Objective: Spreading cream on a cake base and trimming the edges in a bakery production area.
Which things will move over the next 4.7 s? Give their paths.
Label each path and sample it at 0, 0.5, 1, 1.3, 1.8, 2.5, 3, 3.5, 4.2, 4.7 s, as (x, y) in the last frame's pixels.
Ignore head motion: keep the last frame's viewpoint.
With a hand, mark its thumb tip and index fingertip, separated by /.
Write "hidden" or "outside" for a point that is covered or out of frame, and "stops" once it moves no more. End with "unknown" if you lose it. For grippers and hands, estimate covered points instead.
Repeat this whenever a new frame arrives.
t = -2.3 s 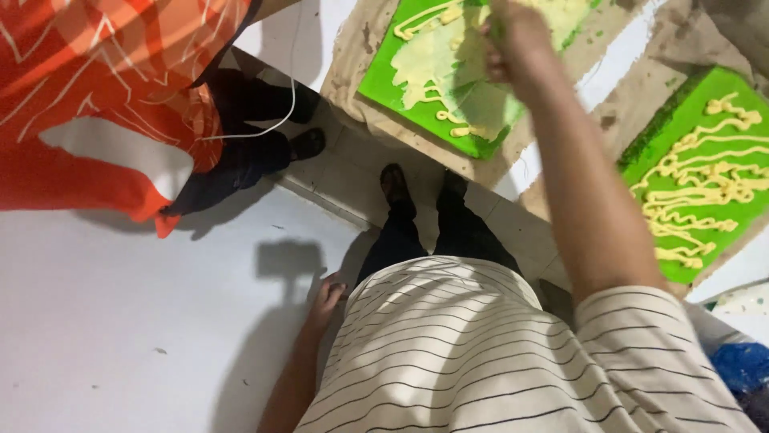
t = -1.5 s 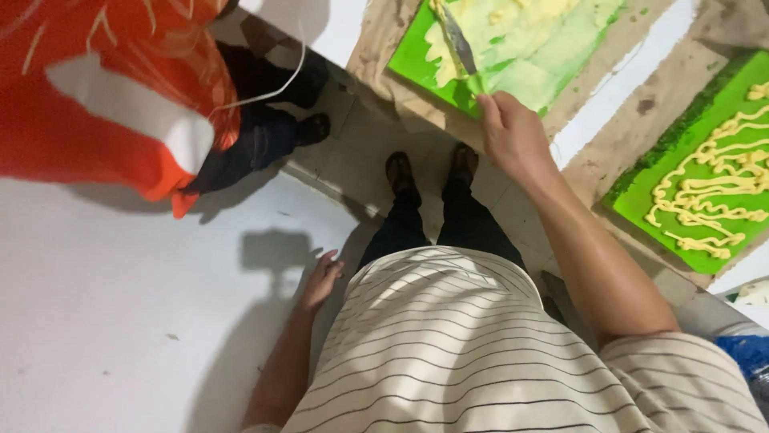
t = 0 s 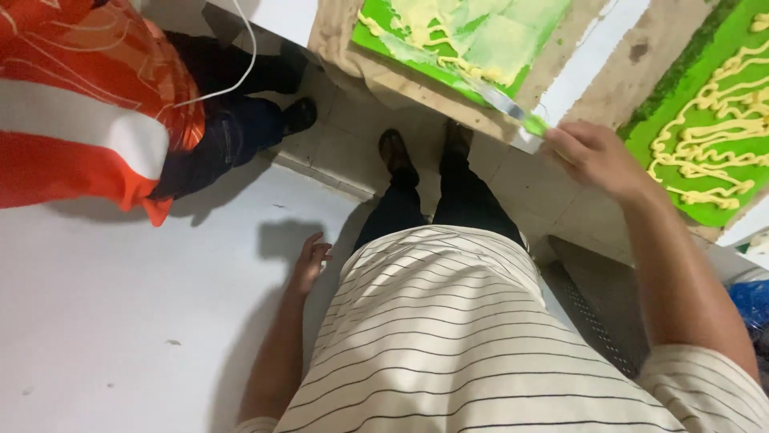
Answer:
green-handled metal spreading knife: (509, 108) (562, 98) (592, 96) (605, 33) (604, 69) outside (445, 39) outside outside outside
left hand: (321, 245)/(322, 235) (324, 245)/(325, 233) (329, 246)/(329, 234) (325, 244)/(324, 233) (332, 250)/(331, 239) (343, 247)/(344, 236) (350, 245)/(343, 237) (344, 247)/(345, 238) (337, 252)/(337, 244) (339, 247)/(340, 238)
right hand: (551, 130)/(571, 161) (593, 127)/(600, 163) (616, 129)/(619, 155) (642, 71)/(641, 97) (666, 81)/(661, 102) outside (484, 50)/(500, 69) (510, 5)/(520, 34) outside outside

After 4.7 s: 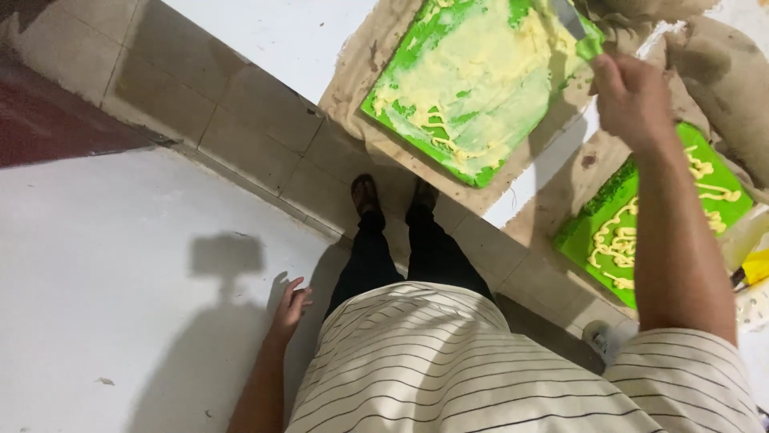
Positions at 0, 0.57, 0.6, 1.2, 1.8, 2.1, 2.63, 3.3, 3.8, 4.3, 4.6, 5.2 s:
green-handled metal spreading knife: (574, 26) (510, 81) (518, 68) (483, 53) (515, 14) (534, 7) (517, 34) (531, 77) (573, 78) (531, 81) (505, 98) (471, 145)
left hand: (303, 289)/(303, 279) (299, 281)/(298, 271) (297, 282)/(298, 272) (300, 284)/(302, 275) (297, 285)/(299, 276) (297, 287)/(299, 277) (294, 281)/(293, 269) (271, 272)/(270, 260) (268, 273)/(270, 263) (276, 272)/(278, 262) (286, 275)/(287, 265) (302, 284)/(303, 274)
right hand: (599, 61)/(590, 94) (537, 110)/(539, 123) (548, 100)/(548, 116) (517, 81)/(525, 102) (548, 27)/(555, 58) (556, 16)/(560, 49) (520, 66)/(510, 90) (532, 116)/(514, 127) (572, 106)/(557, 118) (552, 112)/(544, 135) (529, 132)/(521, 154) (503, 160)/(515, 173)

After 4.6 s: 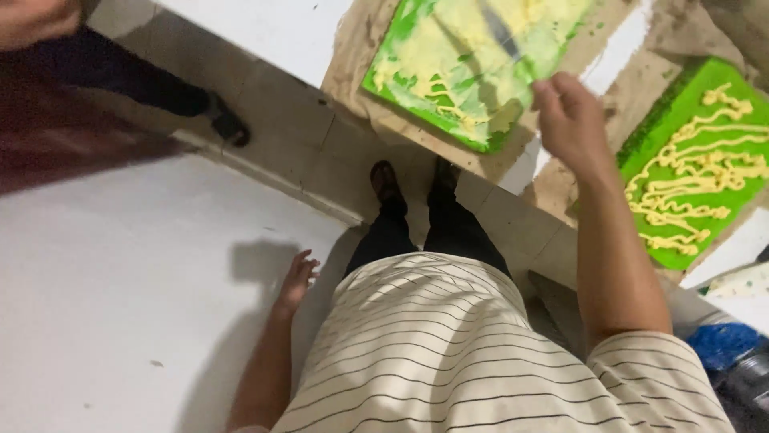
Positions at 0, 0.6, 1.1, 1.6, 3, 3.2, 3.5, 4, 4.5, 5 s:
green-handled metal spreading knife: (511, 48) (471, 107) (516, 104) (539, 73) (565, 38) (563, 51) (558, 70) hidden hidden hidden
left hand: (311, 259)/(312, 250) (327, 267)/(328, 258) (326, 267)/(326, 259) (327, 270)/(326, 262) (355, 281)/(356, 275) (533, 68)/(616, 75) (574, 89)/(651, 60) (427, 286)/(418, 274) (436, 303)/(423, 292) (428, 291)/(417, 278)
right hand: (540, 81)/(533, 106) (515, 117)/(530, 129) (549, 129)/(556, 143) (578, 95)/(587, 108) (593, 37)/(610, 58) unknown

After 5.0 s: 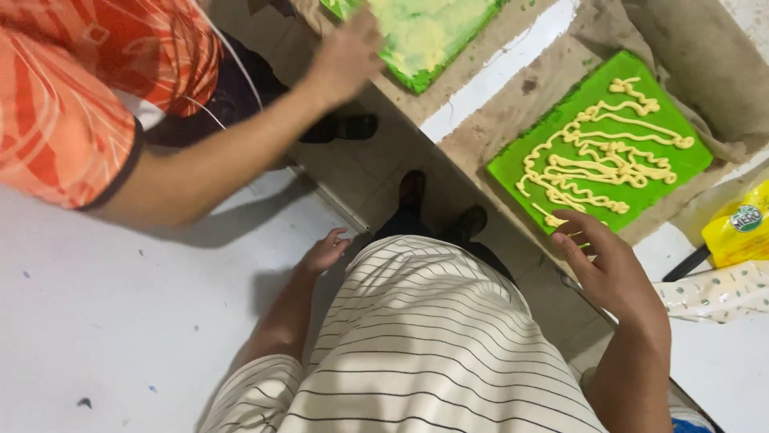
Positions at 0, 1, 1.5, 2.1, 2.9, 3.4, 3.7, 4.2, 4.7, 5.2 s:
left hand: (348, 238)/(347, 231) (352, 230)/(349, 223) (390, 279)/(384, 267) (392, 252)/(385, 239) (360, 234)/(355, 223) (366, 248)/(357, 238) (389, 256)/(379, 243) (405, 285)/(392, 274) (403, 276)/(392, 265) (377, 256)/(369, 247)
right hand: (558, 237)/(551, 217) (556, 267)/(549, 250) (613, 311)/(596, 285) (591, 317)/(577, 293) (518, 294)/(513, 271) (546, 309)/(545, 278) (587, 335)/(582, 302) (637, 349)/(622, 316) (614, 342)/(606, 308) (568, 316)/(567, 288)

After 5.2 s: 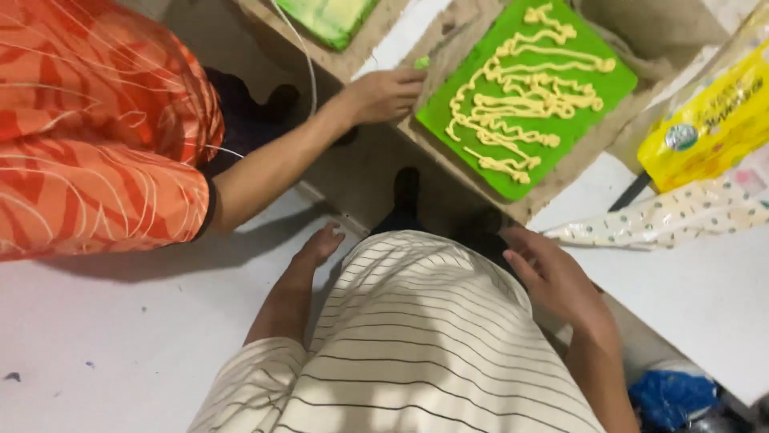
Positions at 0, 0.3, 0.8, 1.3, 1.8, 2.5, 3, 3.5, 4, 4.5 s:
green-handled metal spreading knife: (433, 53) (433, 53) (433, 53) (435, 49) (510, 141) (566, 127) (537, 127) (543, 102) (582, 112) (590, 125)
left hand: (345, 237)/(339, 230) (362, 226)/(355, 217) (410, 103)/(396, 78) (427, 111)/(425, 82) (444, 194)/(450, 168) (418, 208)/(427, 189) (405, 202)/(414, 187) (393, 198)/(404, 183) (385, 200)/(396, 185) (380, 196)/(394, 181)
right hand: (508, 255)/(510, 230) (545, 268)/(536, 240) (515, 250)/(507, 232) (462, 155)/(468, 133) (542, 166)/(550, 175) (585, 165)/(594, 180) (550, 151)/(565, 178) (553, 137)/(567, 158) (577, 149)/(585, 174) (590, 165)/(593, 192)

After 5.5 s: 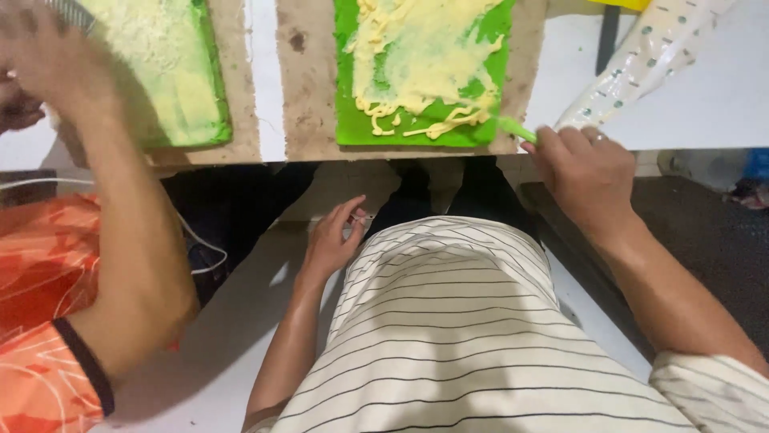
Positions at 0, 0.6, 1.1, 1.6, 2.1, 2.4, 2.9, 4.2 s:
green-handled metal spreading knife: (495, 121) (484, 94) (532, 76) (562, 39) outside outside outside hidden
left hand: (359, 222)/(364, 198) (362, 225)/(366, 202) (363, 227)/(366, 205) (370, 229)/(372, 208) (393, 234)/(394, 213) (402, 232)/(403, 211) (384, 233)/(385, 212) (346, 224)/(349, 205)
right hand: (525, 139)/(552, 152) (530, 108)/(524, 103) (579, 79)/(574, 75) (617, 47)/(605, 44) outside/(611, 3) outside/(601, 5) outside/(502, 11) outside

